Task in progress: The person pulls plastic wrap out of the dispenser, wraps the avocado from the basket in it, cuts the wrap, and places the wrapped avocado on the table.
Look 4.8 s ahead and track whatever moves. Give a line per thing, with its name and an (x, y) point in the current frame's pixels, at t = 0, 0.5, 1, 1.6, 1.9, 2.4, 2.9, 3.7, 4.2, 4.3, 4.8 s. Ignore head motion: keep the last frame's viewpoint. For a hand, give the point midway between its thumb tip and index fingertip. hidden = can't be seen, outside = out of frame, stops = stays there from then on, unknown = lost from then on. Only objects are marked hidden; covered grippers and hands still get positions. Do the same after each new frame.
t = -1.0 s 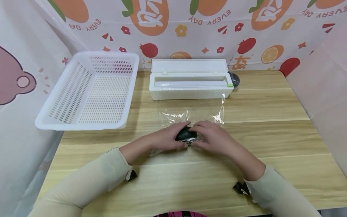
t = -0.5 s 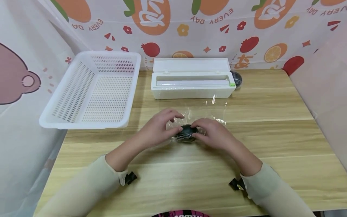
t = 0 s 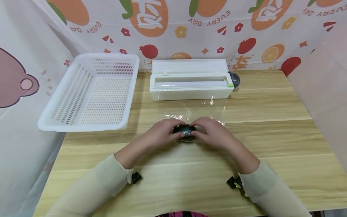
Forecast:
dark green avocado: (185, 133) (185, 132) (187, 131) (186, 127) stops
clear plastic wrap sheet: (192, 116) (190, 115) (190, 112) stops
left hand: (177, 130) (176, 128) (175, 126) (177, 127) (177, 126) (179, 124) (178, 123) (177, 125) (171, 122) (170, 122) (174, 122)
right hand: (182, 130) (176, 134) (175, 129) (181, 121) (183, 120) (179, 120) stops

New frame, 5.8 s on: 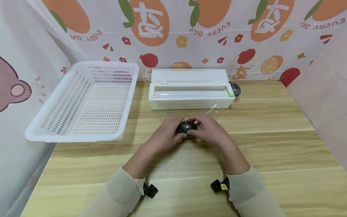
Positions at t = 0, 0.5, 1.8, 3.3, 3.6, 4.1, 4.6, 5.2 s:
dark green avocado: (187, 128) (189, 128) (187, 126) (189, 119) (188, 118) (186, 114) stops
clear plastic wrap sheet: (190, 116) (191, 116) (188, 115) (190, 112) (189, 110) stops
left hand: (177, 126) (177, 127) (175, 127) (180, 119) (180, 118) (176, 112) stops
right hand: (178, 127) (179, 126) (184, 116) (180, 115) (181, 119) (180, 114) (180, 114) (187, 109)

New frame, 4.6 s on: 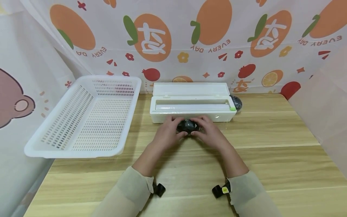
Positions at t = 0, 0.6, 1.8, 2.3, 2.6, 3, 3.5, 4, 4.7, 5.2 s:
right hand: (182, 126) (188, 121) (184, 123) (185, 123) (184, 126) (184, 125) (184, 125) (186, 122) (204, 114) (217, 108)

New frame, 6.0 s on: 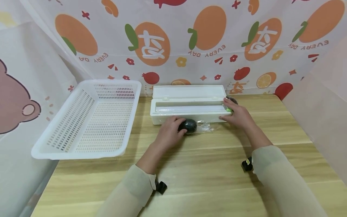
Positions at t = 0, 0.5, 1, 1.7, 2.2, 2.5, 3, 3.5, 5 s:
clear plastic wrap sheet: (191, 124) (193, 125) (199, 127) stops
left hand: (177, 125) (176, 122) (206, 114) (220, 111) (222, 111) (224, 109) (217, 111) (204, 111) (166, 112)

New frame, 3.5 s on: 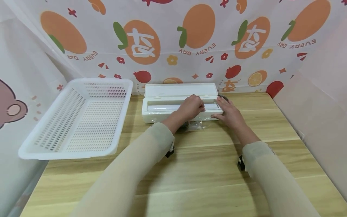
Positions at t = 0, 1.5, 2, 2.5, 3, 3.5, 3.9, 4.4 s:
left hand: (196, 110) (158, 111) (152, 110) (149, 110) (143, 110) (138, 110) (137, 110) (143, 108)

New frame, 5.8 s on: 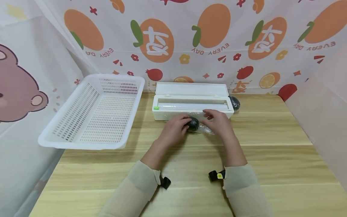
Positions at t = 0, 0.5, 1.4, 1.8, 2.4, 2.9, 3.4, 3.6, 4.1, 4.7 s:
clear plastic wrap sheet: (196, 124) (193, 124) (190, 125) (189, 124) (189, 123) (192, 124) (189, 124) stops
right hand: (193, 116) (187, 119) (183, 124) (184, 125) (180, 125) (191, 117) (188, 129) stops

